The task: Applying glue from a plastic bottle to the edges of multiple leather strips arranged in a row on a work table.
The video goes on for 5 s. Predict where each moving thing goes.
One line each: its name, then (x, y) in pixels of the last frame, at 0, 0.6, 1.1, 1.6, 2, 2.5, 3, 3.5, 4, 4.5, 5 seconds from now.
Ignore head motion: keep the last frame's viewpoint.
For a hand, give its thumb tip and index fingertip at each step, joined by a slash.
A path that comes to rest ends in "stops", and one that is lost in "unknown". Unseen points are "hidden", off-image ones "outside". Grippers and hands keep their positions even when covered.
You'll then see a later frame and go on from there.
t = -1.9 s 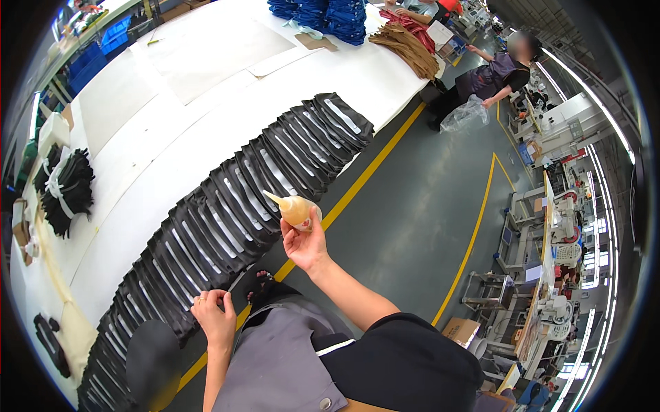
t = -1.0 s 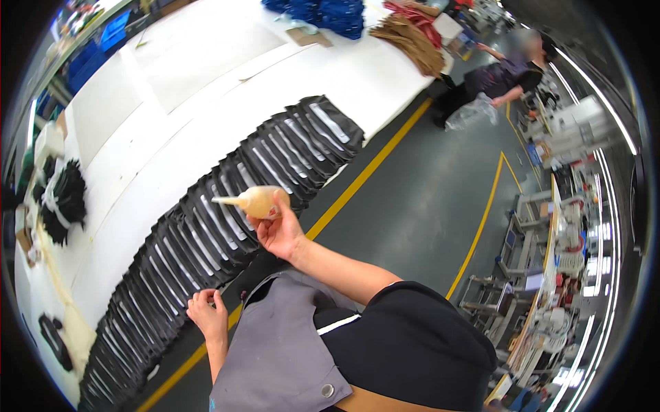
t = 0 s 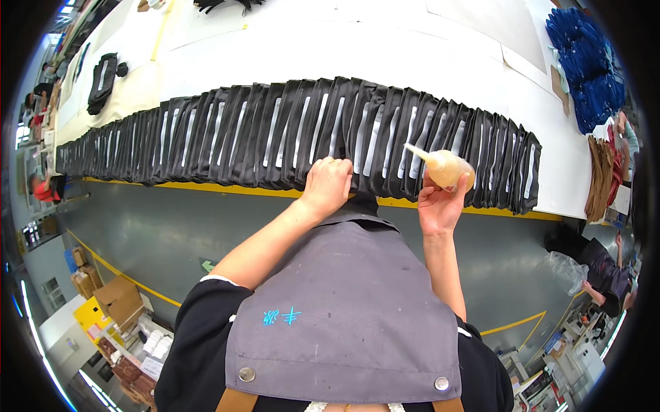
plastic glue bottle: (447, 169) (422, 201) (408, 204) (413, 203) (442, 175) (423, 90) (412, 84) (405, 103) (395, 127) (419, 130) (471, 151)
left hand: (348, 176)/(346, 173) (353, 162)/(349, 163) (353, 163)/(351, 164) (352, 163)/(350, 164) (340, 168)/(337, 167) (329, 178)/(327, 179) (328, 178)/(326, 180) (327, 178)/(326, 179) (328, 177)/(326, 179) (327, 175)/(325, 176) (357, 178)/(355, 175)
right hand: (466, 177)/(443, 164) (422, 210)/(437, 197) (403, 213)/(420, 199) (409, 214)/(428, 198) (453, 182)/(448, 170) (430, 90)/(431, 88) (414, 81)/(420, 79) (409, 99)/(411, 98) (399, 124)/(400, 122) (430, 129)/(422, 128) (490, 159)/(472, 146)

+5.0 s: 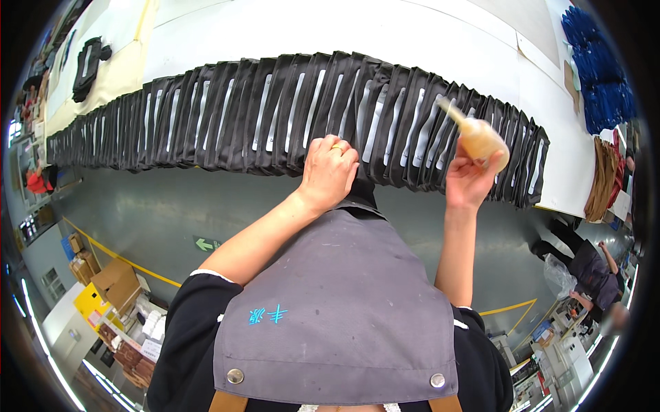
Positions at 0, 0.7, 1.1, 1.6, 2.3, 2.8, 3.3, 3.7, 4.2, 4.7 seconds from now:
plastic glue bottle: (481, 142) (433, 195) (425, 198) (473, 144) (433, 72) (421, 89) (409, 121) (443, 129) (482, 158) (449, 158)
left hand: (356, 164)/(353, 160) (372, 146)/(367, 144) (372, 146)/(366, 145) (347, 156)/(341, 156) (337, 161)/(334, 163) (336, 162)/(333, 163) (336, 160)/(333, 161) (339, 155)/(333, 156) (379, 191)/(378, 182) (380, 200)/(383, 179)
right hand: (501, 155)/(482, 136) (431, 207)/(447, 191) (426, 209)/(437, 194) (485, 154)/(477, 141) (436, 71)/(441, 67) (427, 87)/(428, 84) (412, 122)/(415, 112) (458, 130)/(444, 124) (497, 169)/(475, 151) (463, 162)/(453, 152)

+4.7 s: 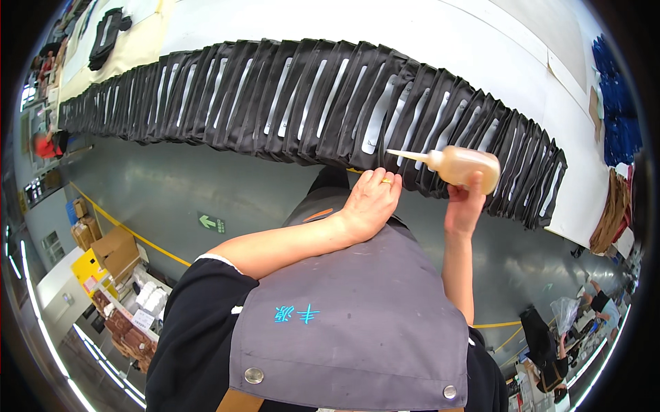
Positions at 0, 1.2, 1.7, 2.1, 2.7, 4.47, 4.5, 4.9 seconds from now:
plastic glue bottle: (466, 168) (498, 166) (478, 183) (472, 180) (461, 167) (452, 221) (454, 220) (495, 176)
left hand: (389, 201)/(396, 180) (383, 178)/(385, 149) (378, 163)/(376, 151) (391, 152)/(387, 149) (393, 171)/(393, 167) (402, 151)/(394, 153) (402, 151)/(394, 153) (378, 159)/(370, 156)
right hand: (479, 174)/(471, 162) (515, 182)/(494, 155) (497, 195)/(479, 172) (489, 194)/(467, 168) (479, 177)/(457, 159) (452, 235)/(463, 218) (452, 235)/(463, 218) (509, 188)/(500, 167)

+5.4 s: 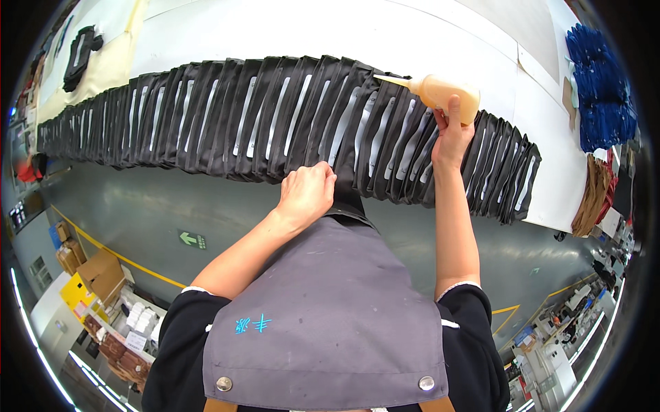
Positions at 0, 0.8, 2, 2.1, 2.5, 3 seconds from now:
plastic glue bottle: (448, 98) (433, 97) (422, 151) (451, 153) (447, 167) (453, 188)
left hand: (331, 175)/(325, 179) (333, 176)/(326, 179) (325, 176)/(319, 180) (333, 180)/(326, 181) (368, 189)/(360, 183) (375, 173)/(369, 169)
right hand: (455, 98)/(454, 92) (440, 94)/(438, 91) (429, 150)/(420, 144) (471, 153)/(445, 140) (468, 176)/(441, 156) (469, 199)/(456, 176)

